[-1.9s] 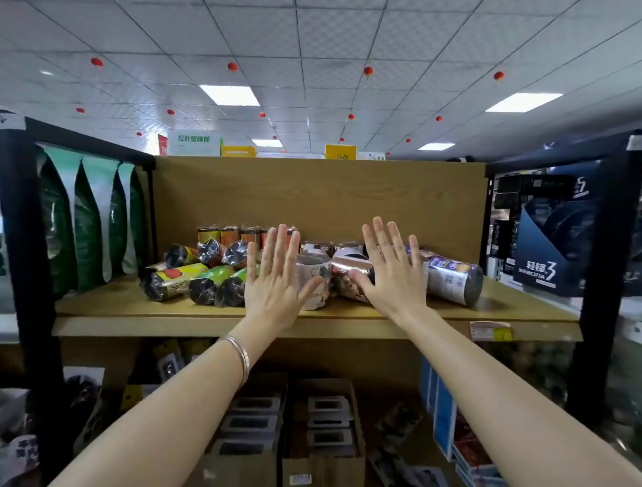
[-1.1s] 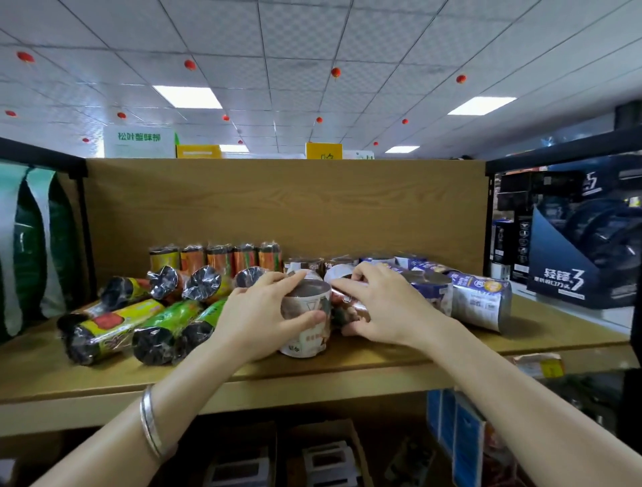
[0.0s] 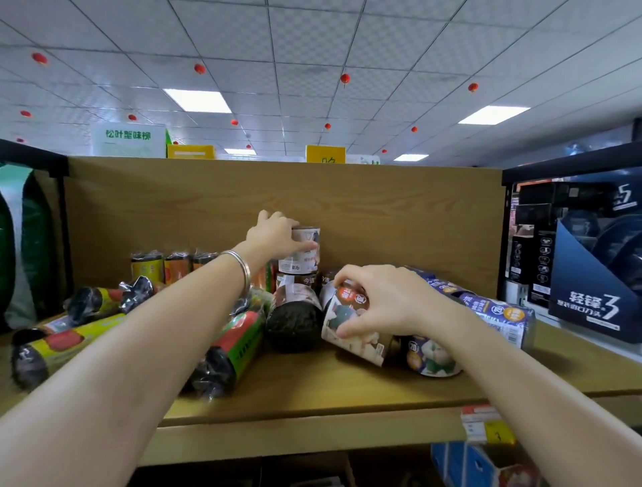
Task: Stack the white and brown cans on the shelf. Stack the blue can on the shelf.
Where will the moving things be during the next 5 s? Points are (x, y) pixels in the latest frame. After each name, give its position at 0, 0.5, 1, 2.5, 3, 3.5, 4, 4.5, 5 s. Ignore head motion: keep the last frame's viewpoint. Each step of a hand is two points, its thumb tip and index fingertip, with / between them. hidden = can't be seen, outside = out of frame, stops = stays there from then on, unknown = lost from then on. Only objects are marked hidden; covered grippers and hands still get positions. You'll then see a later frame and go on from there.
white and brown can: (358, 323) (340, 240) (336, 249) (345, 247) (347, 246) (355, 240) stops
blue can with bear label: (433, 351) (433, 351) (433, 351) (385, 246) (383, 248) (395, 248) (397, 248) (396, 247) (392, 244)
blue can with bear label: (499, 321) (499, 321) (499, 321) (499, 321) (499, 321) (499, 321) (474, 331) (442, 235) (420, 249)
left hand: (318, 243)/(296, 223) (310, 245)/(301, 226) (312, 246)/(303, 223) (345, 253)/(349, 219) (344, 249)/(350, 218) (391, 246)/(386, 216) (390, 242)/(380, 224) stops
right hand: (333, 327)/(332, 283) (335, 230)/(352, 213) (333, 245)/(349, 228) (370, 241)/(377, 221) (363, 239)/(369, 220) (429, 274)/(435, 264) (444, 313)/(442, 296) (435, 219)/(448, 205) (404, 248)/(424, 228)

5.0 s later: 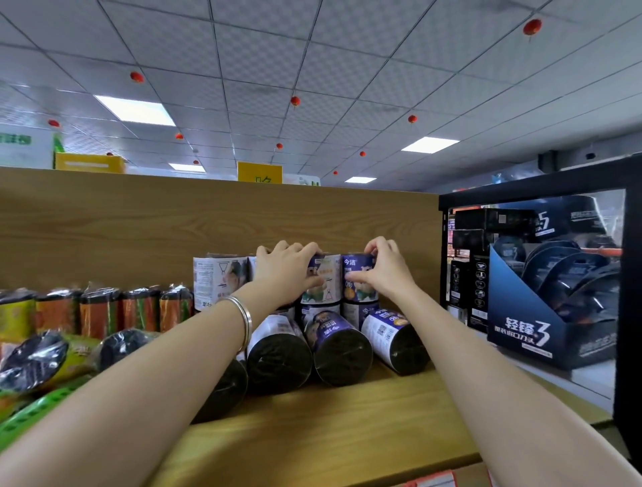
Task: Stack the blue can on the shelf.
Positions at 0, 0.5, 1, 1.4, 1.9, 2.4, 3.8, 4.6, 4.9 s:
blue can with bear label: (395, 340) (395, 340) (412, 352) (399, 337) (385, 345) (387, 346) (383, 339) stops
white and brown can: (221, 389) (221, 389) (221, 389) (221, 389) (221, 389) (221, 389) (221, 389) (221, 389) (209, 378)
left hand: (327, 274)/(319, 248) (332, 275)/(322, 240) (355, 284)/(363, 243) (346, 290)/(354, 252) (345, 327)/(321, 300) (344, 339)/(344, 307) (281, 348)/(292, 307) (227, 336)/(224, 307) (237, 341)/(216, 336)
right hand: (345, 276)/(365, 254) (370, 283)/(401, 264) (387, 313)/(387, 305) (387, 322)/(398, 305) (378, 344)/(391, 316) (361, 336)/(363, 309) (293, 340)/(301, 302) (269, 330)/(273, 303) (262, 347)/(260, 314)

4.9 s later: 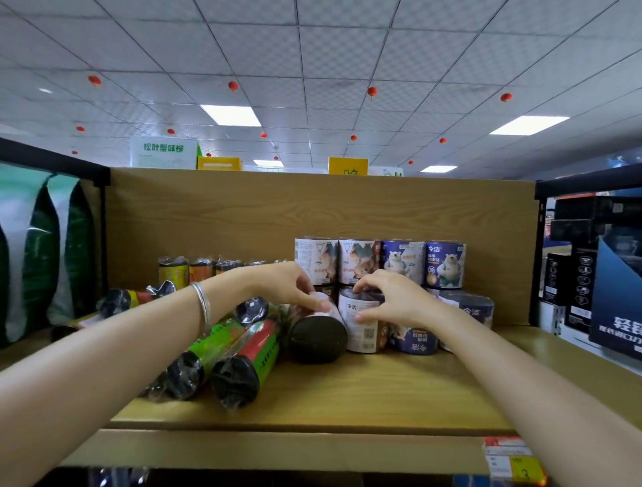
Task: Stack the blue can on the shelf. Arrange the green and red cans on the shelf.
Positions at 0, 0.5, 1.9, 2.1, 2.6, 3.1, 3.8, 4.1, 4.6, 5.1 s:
slim red and green can: (255, 309) (255, 309) (255, 309) (255, 309) (244, 306) (241, 296) (246, 291) (227, 287) (177, 292) (177, 292)
slim orange and yellow can: hidden hidden hidden hidden (194, 303) (206, 296) (234, 293) (234, 292) (220, 292) (224, 291)
slim red and green can: (169, 301) (169, 301) (169, 301) (169, 301) (169, 301) (169, 301) (169, 301) (169, 301) (154, 303) (191, 290)
left hand: (335, 306)/(315, 303) (317, 322)/(326, 291) (337, 289)/(330, 260) (303, 281)/(299, 258) (224, 298)/(231, 273) (232, 300)/(234, 269) (252, 288)/(251, 273) (255, 290)/(249, 272) (189, 294)/(192, 280) (219, 276)/(223, 258)
right hand: (352, 316)/(349, 289) (360, 324)/(353, 285) (394, 313)/(406, 271) (345, 304)/(350, 267) (236, 301)/(244, 276) (258, 280)/(245, 277) (266, 282)/(274, 263) (257, 281)/(267, 256) (231, 276)/(255, 274) (235, 278)/(243, 270)

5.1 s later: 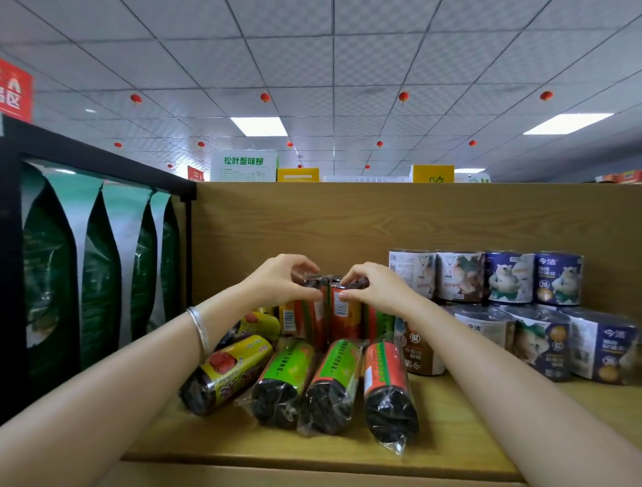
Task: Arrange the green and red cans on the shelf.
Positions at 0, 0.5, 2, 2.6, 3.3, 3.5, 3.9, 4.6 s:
slim red and green can: (312, 309) (315, 314) (313, 315) (314, 315) (318, 336) stops
slim yellow and green can: (253, 327) (253, 327) (278, 312) (283, 313) (283, 332) stops
slim red, green and yellow can: (388, 394) (388, 394) (388, 394) (388, 394) (388, 394) (389, 394) (388, 339) (380, 332)
left hand: (324, 293)/(321, 273) (319, 300)/(316, 285) (302, 282)/(282, 275) (294, 304)/(292, 283) (350, 309)/(352, 276) (348, 311)/(351, 277) (340, 315)/(350, 275) (341, 323)/(346, 307)
right hand: (336, 295)/(340, 286) (335, 295)/(339, 285) (310, 292)/(308, 282) (311, 295)/(308, 283) (367, 361)/(368, 359) (373, 402)/(358, 362) (375, 312)/(361, 307) (370, 316)/(358, 282)

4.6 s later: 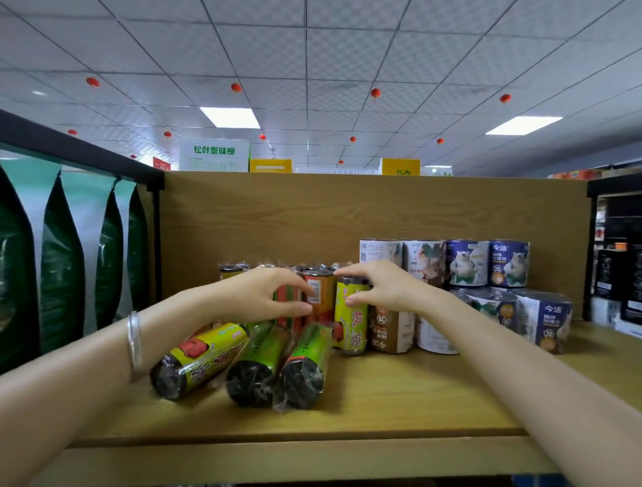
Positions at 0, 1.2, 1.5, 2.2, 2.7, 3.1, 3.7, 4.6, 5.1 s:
slim green and orange can: (307, 365) (319, 316) (319, 315) (319, 314) (319, 315) (319, 315) (318, 322) stops
slim green and orange can: (258, 365) (258, 365) (258, 365) (268, 357) (274, 317) (285, 313) (284, 315) (286, 313) (285, 319)
slim yellow can: (201, 359) (201, 359) (201, 359) (201, 359) (201, 359) (201, 359) (201, 359) (245, 315) (244, 315)
left hand: (314, 306)/(319, 292) (318, 314)/(322, 275) (318, 310)/(317, 262) (284, 367)/(299, 332) (286, 267)/(293, 267) (291, 300)/(296, 265) (264, 307)/(258, 255) (264, 303)/(247, 275) (261, 309)/(247, 276)
right hand: (342, 300)/(330, 269) (318, 289)/(317, 268) (308, 289)/(313, 275) (309, 290)/(300, 273) (304, 294)/(301, 272) (303, 293)/(300, 271) (279, 281)/(288, 274) (280, 281)/(289, 275) (249, 281)/(256, 266)

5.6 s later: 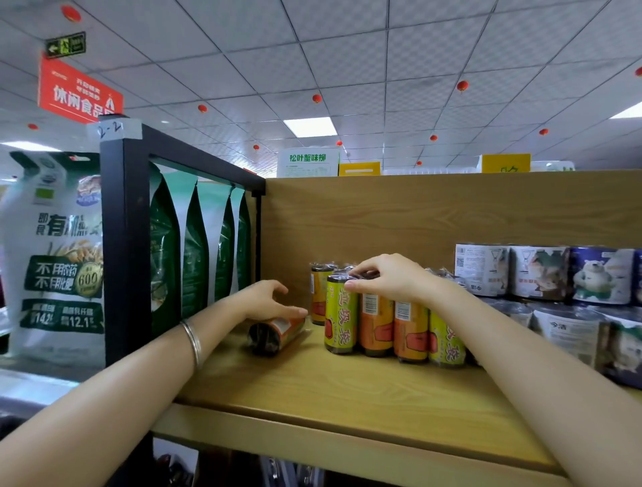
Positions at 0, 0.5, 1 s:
slim orange can: (275, 331) (289, 301) (317, 302)
left hand: (307, 310)/(289, 287) (303, 289)/(300, 256) (326, 291)/(320, 269)

